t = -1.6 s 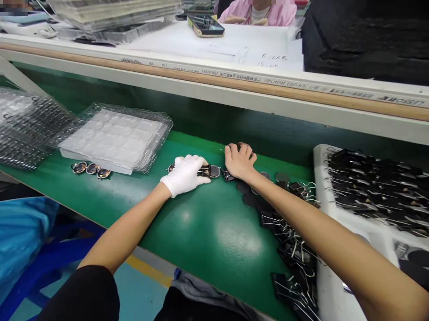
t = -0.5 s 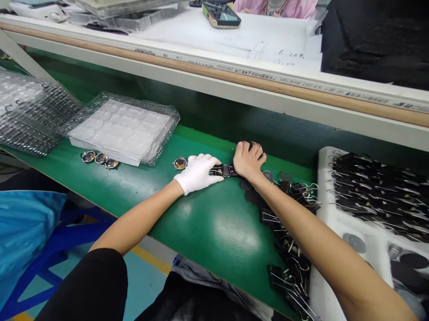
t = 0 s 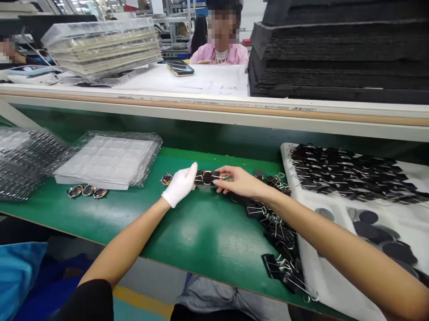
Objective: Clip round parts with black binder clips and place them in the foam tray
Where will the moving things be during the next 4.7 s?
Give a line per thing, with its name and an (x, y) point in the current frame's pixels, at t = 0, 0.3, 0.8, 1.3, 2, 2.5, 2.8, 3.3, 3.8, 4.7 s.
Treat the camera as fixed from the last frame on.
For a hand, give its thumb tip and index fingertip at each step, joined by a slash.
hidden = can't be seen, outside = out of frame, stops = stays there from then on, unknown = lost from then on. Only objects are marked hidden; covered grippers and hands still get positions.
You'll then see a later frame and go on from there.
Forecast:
round watch case with dark disc and clip: (207, 177) (216, 187) (370, 175) (416, 199) hidden hidden hidden hidden hidden hidden
black binder clip: (214, 177) (223, 188) (381, 176) (427, 201) hidden hidden hidden hidden hidden hidden
round metal watch case: (167, 179) (167, 179) (167, 179) (167, 179) (167, 179) (197, 182) (209, 185) (211, 187) (209, 187) (208, 176)
dark round disc: hidden hidden hidden hidden hidden (249, 186) (217, 186) (211, 186) (209, 185) (208, 176)
black binder clip: hidden hidden hidden hidden hidden hidden hidden (250, 210) (251, 208) (222, 174)
left hand: (196, 164)/(193, 184) (206, 171)/(195, 189) (213, 186)/(215, 182) (218, 186)/(218, 186) (172, 166)/(171, 164) (199, 187)/(197, 177) (215, 190)/(212, 171) (213, 191)/(217, 177) (214, 193)/(209, 180) (214, 182)/(207, 174)
right hand: (212, 181)/(212, 176) (222, 190)/(222, 191) (386, 181)/(371, 168) outside/(426, 198) (300, 197)/(288, 192) (247, 188)/(242, 185) (217, 191)/(213, 185) (234, 183)/(226, 181) (257, 210)/(261, 210) (219, 148)/(221, 152)

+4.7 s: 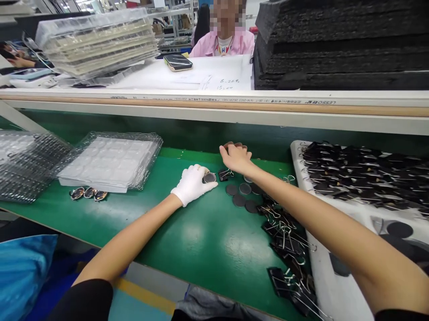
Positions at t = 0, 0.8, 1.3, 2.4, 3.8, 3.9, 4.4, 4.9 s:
round metal watch case: (209, 178) (215, 177) (217, 181) (211, 177) (218, 174) (218, 173) (217, 175) (236, 190)
dark round disc: (209, 177) (215, 176) (217, 180) (211, 176) (217, 172) (218, 173) (217, 172) (236, 187)
black binder clip: (224, 176) (224, 176) (223, 175) (203, 175) (212, 172) (213, 172) (209, 174) (227, 189)
black binder clip: hidden hidden (269, 188) (224, 173) (224, 176) (225, 176) (224, 175) (243, 189)
left hand: (215, 184)/(208, 176) (223, 183)/(215, 175) (222, 190)/(220, 168) (209, 182)/(207, 171) (214, 177)/(216, 168) (214, 177)/(216, 167) (205, 159)/(205, 181) (221, 178)/(224, 186)
right hand: (220, 149)/(223, 152) (225, 152)/(225, 152) (253, 187)/(256, 184) (227, 174)/(224, 173) (227, 150)/(224, 151) (226, 149)/(224, 151) (223, 178)/(225, 173) (256, 195)/(251, 189)

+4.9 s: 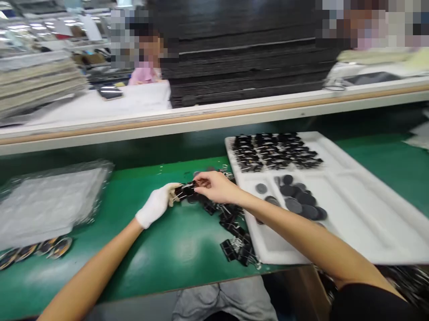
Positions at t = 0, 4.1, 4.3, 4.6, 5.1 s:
round metal watch case: (7, 259) hidden (113, 217) stops
round metal watch case: (25, 252) hidden (124, 219) stops
round metal watch case: (45, 248) hidden (125, 205) stops
round metal watch case: (61, 247) (139, 199) (146, 198) (157, 197) (172, 196)
left hand: (170, 185)/(178, 191) (149, 204)/(137, 189) (158, 194)/(155, 193) (179, 199)/(172, 181) (176, 200)/(171, 184)

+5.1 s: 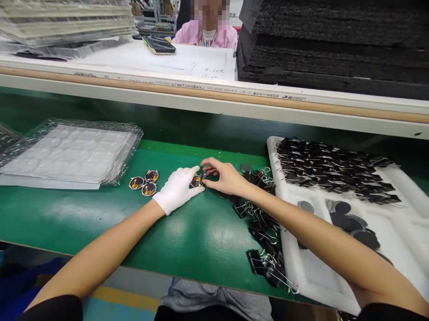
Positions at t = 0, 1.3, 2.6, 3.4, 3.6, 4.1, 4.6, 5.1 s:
round metal watch case: (196, 181) (199, 179) (197, 174) (204, 178) (206, 177) (202, 176) (200, 178) (190, 176)
dark round disc: (204, 175) (199, 178) (197, 173) (204, 177) (205, 176) (202, 175) (200, 177) (190, 175)
black binder clip: hidden (247, 163) (211, 175) (213, 177) (214, 177) (206, 171) (201, 170) (183, 177)
black binder clip: hidden hidden hidden hidden hidden (239, 213) (237, 210) (210, 172)
left hand: (201, 187)/(199, 169) (203, 184)/(200, 180) (202, 180)/(198, 168) (210, 184)/(201, 175) (212, 184)/(203, 175) (211, 181)/(196, 173) (202, 191)/(203, 167) (193, 186)/(187, 169)
right hand: (205, 181)/(200, 170) (252, 158)/(253, 161) (208, 146)/(208, 139) (211, 153)/(210, 150) (211, 153)/(210, 151) (219, 142)/(217, 141) (237, 202)/(243, 208) (214, 166)/(216, 174)

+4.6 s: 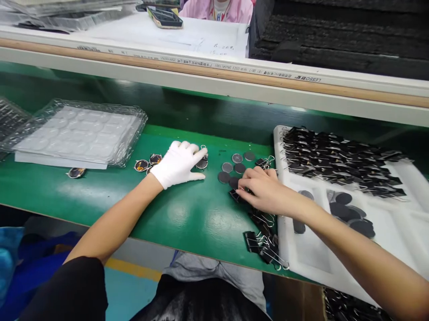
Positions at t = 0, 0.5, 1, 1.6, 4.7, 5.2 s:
round metal watch case: (202, 163) (193, 162) (200, 160) (206, 160) hidden hidden
dark round disc: (202, 162) (193, 161) (200, 160) (206, 159) hidden hidden
black binder clip: (204, 155) (186, 162) (194, 161) (200, 161) hidden hidden
black binder clip: (236, 195) (213, 159) (210, 160) (214, 160) hidden hidden
left hand: (203, 176)/(206, 152) (195, 171)/(190, 154) (202, 167)/(190, 159) (207, 167)/(197, 157) (212, 166)/(207, 171) (153, 180)/(150, 158)
right hand: (237, 187)/(242, 194) (217, 153)/(218, 161) (197, 135)/(201, 146) (208, 132)/(205, 135) (340, 189)/(331, 186) unknown

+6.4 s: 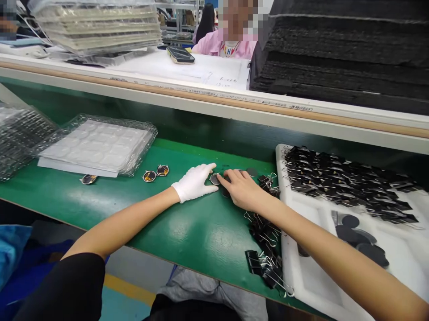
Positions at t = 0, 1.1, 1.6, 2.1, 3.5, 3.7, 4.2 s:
round metal watch case: (215, 179) (211, 173) (200, 171) (201, 171) (206, 174) (206, 174) (206, 169)
dark round disc: (215, 178) (212, 173) (202, 171) (202, 171) (207, 174) (206, 174) (207, 168)
black binder clip: hidden (233, 170) (211, 171) (214, 173) (209, 168) (203, 168) (200, 169)
black binder clip: hidden hidden hidden hidden (252, 206) (251, 201) (218, 170)
left hand: (217, 187)/(216, 166) (218, 179)/(214, 170) (207, 179)/(202, 169) (207, 178)/(203, 168) (212, 180)/(213, 166) (208, 183)/(212, 162) (207, 175)/(204, 165)
right hand: (233, 184)/(220, 174) (238, 166)/(231, 169) (221, 170)/(214, 174) (211, 144)/(214, 142) (257, 207)/(251, 207) (252, 194)/(254, 198) (218, 163)/(226, 168)

